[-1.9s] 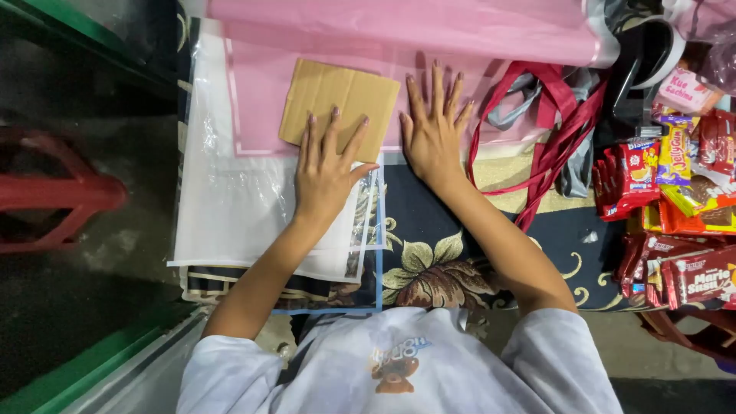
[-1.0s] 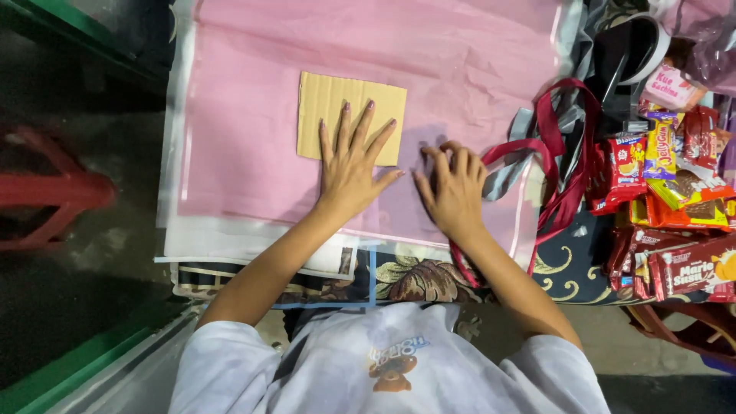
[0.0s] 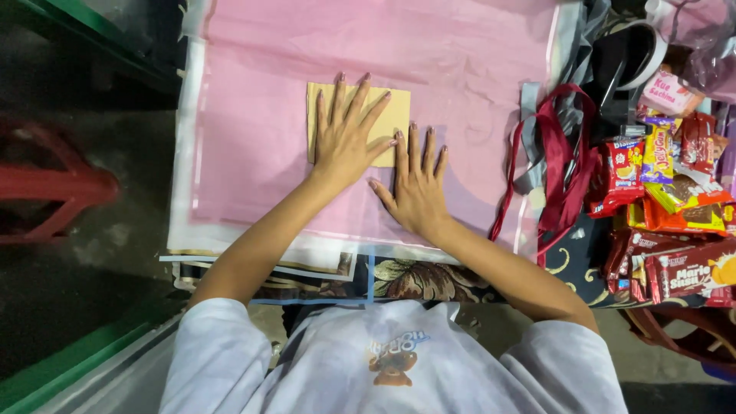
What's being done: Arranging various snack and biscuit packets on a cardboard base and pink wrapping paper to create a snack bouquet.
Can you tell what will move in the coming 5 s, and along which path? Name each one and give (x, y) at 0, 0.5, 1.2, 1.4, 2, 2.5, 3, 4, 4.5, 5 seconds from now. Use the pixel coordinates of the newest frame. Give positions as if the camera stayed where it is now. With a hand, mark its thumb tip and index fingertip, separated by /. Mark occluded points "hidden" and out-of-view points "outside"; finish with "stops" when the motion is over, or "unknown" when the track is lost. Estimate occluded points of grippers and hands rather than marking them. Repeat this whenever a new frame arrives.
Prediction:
cardboard square: (358, 124) (366, 97) (387, 99) (383, 101) stops
pink wrapping paper: (374, 90) (368, 102) (372, 101) (364, 109) stops
red satin ribbon: (558, 161) (558, 161) (558, 161) (584, 170) (568, 161) (568, 161) (568, 161) (568, 161) (585, 180) (566, 168)
grey satin ribbon: (530, 149) (530, 149) (530, 149) (568, 182) (546, 171) (546, 171) (546, 171) (546, 171) (572, 175) (545, 178)
left hand: (396, 140)/(387, 93) (398, 99)/(396, 59) (415, 127)/(423, 87) (411, 126)/(420, 87) (409, 131)/(416, 85) (388, 108)/(390, 76) (394, 107)/(392, 73) (391, 106)/(387, 72) stops
right hand: (369, 181)/(400, 132) (368, 204)/(368, 162) (432, 157)/(447, 131) (538, 128)/(563, 107) (406, 104)/(425, 73) (407, 111)/(420, 83) (446, 95)/(495, 68) (435, 104)/(500, 39) (593, 83)/(581, 71) (423, 117)/(498, 58)

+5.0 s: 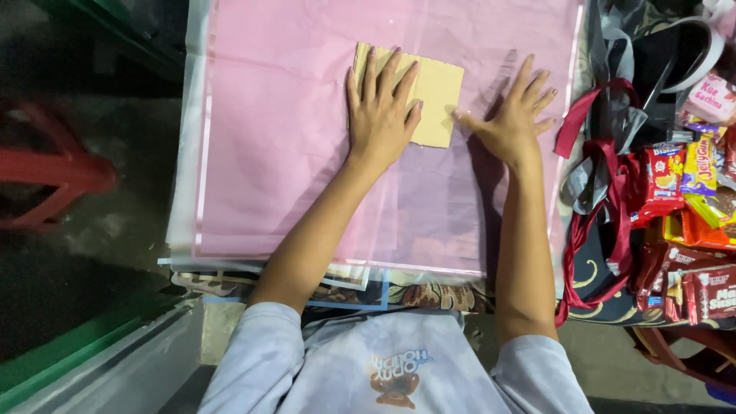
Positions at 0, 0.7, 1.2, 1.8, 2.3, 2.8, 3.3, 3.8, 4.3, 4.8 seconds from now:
left hand: (417, 102)/(416, 65) (362, 80)/(285, 18) (339, 92)/(255, 10) (420, 105)/(406, 55) (408, 101)/(407, 56) (415, 101)/(403, 58) (421, 117)/(421, 72) stops
right hand: (450, 116)/(535, 58) (435, 101)/(510, 52) (437, 103)/(510, 51) (436, 103)/(509, 53) (414, 91)/(410, 59) (428, 95)/(424, 53) (427, 91)/(434, 48) (700, 76)/(688, 85) (684, 119)/(665, 128) (694, 121)/(685, 132)

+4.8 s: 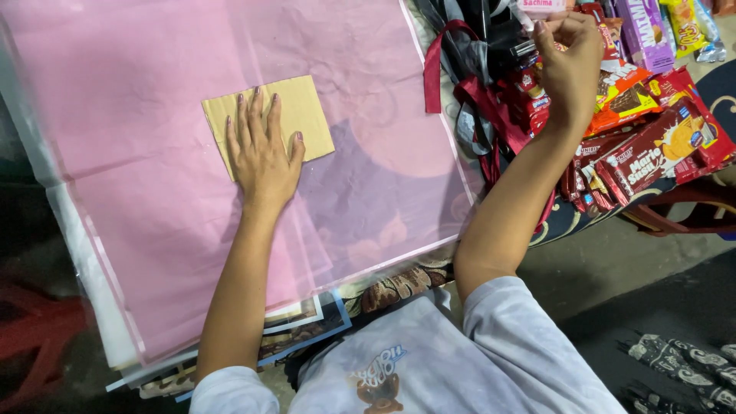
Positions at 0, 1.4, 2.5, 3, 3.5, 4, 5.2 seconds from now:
clear tape piece: (529, 28) (531, 51) (311, 105) (312, 106) stops
left hand: (296, 133)/(275, 96) (293, 135)/(272, 97) (296, 134)/(276, 97) (297, 134)/(275, 97) (296, 134)/(274, 98) (297, 134)/(275, 98) (299, 141)/(310, 108)
right hand: (535, 22)/(533, 35) (537, 53)/(531, 61) (322, 106)/(283, 67) (314, 96)/(315, 100) (327, 106)/(289, 60) (319, 105)/(292, 63) (326, 106)/(308, 78)

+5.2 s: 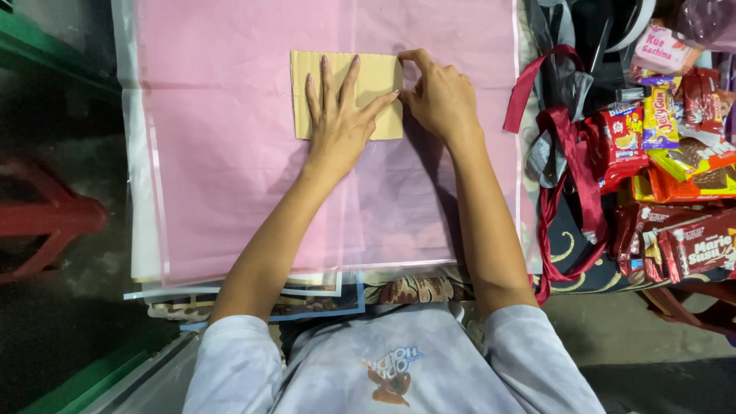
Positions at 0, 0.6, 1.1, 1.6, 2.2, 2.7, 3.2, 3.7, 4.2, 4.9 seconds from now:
clear tape piece: hidden hidden hidden hidden (629, 86) (624, 97) (627, 101) (627, 103) (631, 100) (334, 103)
left hand: (372, 118)/(396, 89) (374, 120)/(395, 91) (371, 118)/(394, 93) (368, 118)/(391, 95) (364, 120)/(384, 95) (363, 119)/(386, 96) (363, 118)/(381, 98) (363, 118)/(385, 96) (363, 119)/(383, 95) (380, 108)/(384, 76)
right hand: (410, 91)/(403, 59) (414, 93)/(414, 74) (464, 68)/(475, 56) (651, 77)/(642, 80) (636, 77)/(628, 97) (626, 102)/(625, 118) (623, 114)/(621, 123) (623, 106)/(623, 119) (637, 100)/(628, 103) (334, 97)/(334, 100)

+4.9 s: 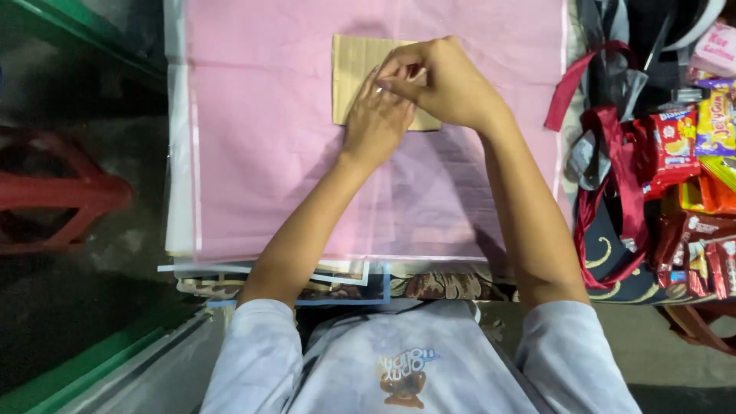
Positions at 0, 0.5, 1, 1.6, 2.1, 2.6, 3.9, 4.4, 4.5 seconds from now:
clear tape piece: (378, 89) (329, 69) (326, 72) (324, 66) (328, 70) (326, 73) (327, 76) (333, 73) (333, 72)
left hand: (417, 100)/(425, 67) (418, 95)/(404, 102) (410, 109)/(405, 114) (417, 100)/(413, 88) (414, 102)/(403, 108) (408, 106)/(410, 100) (419, 92)/(430, 60) (415, 98)/(412, 64) (413, 98)/(411, 65)
right hand: (378, 82)/(378, 86) (328, 69)/(332, 72) (326, 74)/(328, 74) (330, 64)/(335, 71) (330, 70)/(331, 75) (326, 75)/(325, 74) (341, 65)/(334, 80) (357, 77)/(331, 76) (365, 76)/(344, 63)

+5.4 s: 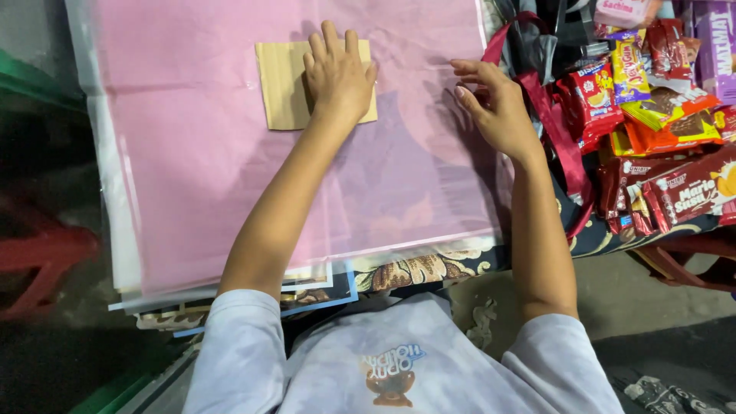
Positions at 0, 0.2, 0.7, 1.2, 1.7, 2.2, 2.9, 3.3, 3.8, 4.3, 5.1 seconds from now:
Marie Susu biscuit packet: (693, 190) (693, 190) (693, 190) (679, 194) (695, 191) (680, 156) (622, 133) (625, 135) (571, 85) (425, 61) (351, 90)
red Ritz cracker packet: hidden outside outside outside outside outside outside outside (727, 79) (487, 75) (422, 83)
left hand: (375, 62)/(349, 36) (446, 62)/(434, 17) (563, 105)/(573, 91) (566, 134)/(572, 134) (559, 138)/(569, 142) (603, 139)/(619, 108) (631, 138)/(640, 126) (633, 141)/(641, 128) (579, 92)/(582, 65) (408, 76)/(414, 50) (323, 122)/(291, 59)
right hand: (458, 91)/(452, 66) (483, 71)/(475, 57) (642, 80)/(642, 68) (661, 185)/(725, 198) (668, 183)/(695, 186) (634, 175)/(679, 169) outside outside (730, 61)/outside (488, 66)/(502, 59) (431, 71)/(479, 33)

